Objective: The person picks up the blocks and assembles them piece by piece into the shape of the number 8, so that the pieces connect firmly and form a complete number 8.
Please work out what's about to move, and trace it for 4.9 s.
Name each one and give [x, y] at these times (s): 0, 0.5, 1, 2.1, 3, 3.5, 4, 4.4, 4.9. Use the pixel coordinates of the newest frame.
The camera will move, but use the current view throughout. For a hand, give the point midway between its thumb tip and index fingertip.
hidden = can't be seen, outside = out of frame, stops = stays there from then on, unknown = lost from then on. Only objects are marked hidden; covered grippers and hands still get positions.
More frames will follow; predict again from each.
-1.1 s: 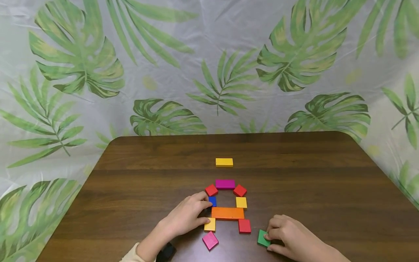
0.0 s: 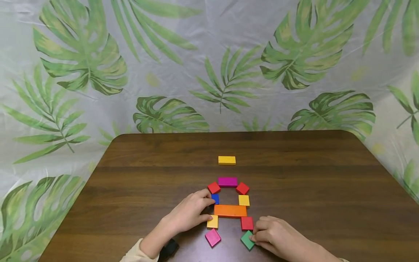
yellow rectangular block: [227, 160] [227, 160] [227, 160] [227, 161] [231, 162] [234, 168] [235, 177] [238, 190] [237, 203]
right hand: [253, 242] [252, 240] [253, 210] [236, 160] [239, 163] [242, 169] [244, 178] [247, 191] [246, 203]

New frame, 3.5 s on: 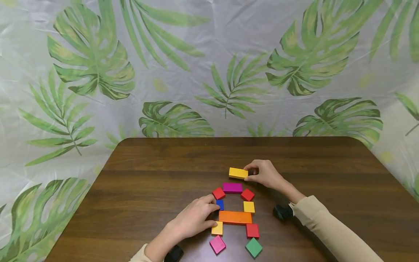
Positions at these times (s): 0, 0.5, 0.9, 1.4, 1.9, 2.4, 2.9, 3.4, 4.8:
yellow rectangular block: [238, 173] [240, 182] [243, 196] [242, 208] [240, 233] [237, 258] outside outside [236, 258]
right hand: [246, 175] [249, 184] [252, 196] [251, 209] [249, 232] [246, 255] outside outside [241, 259]

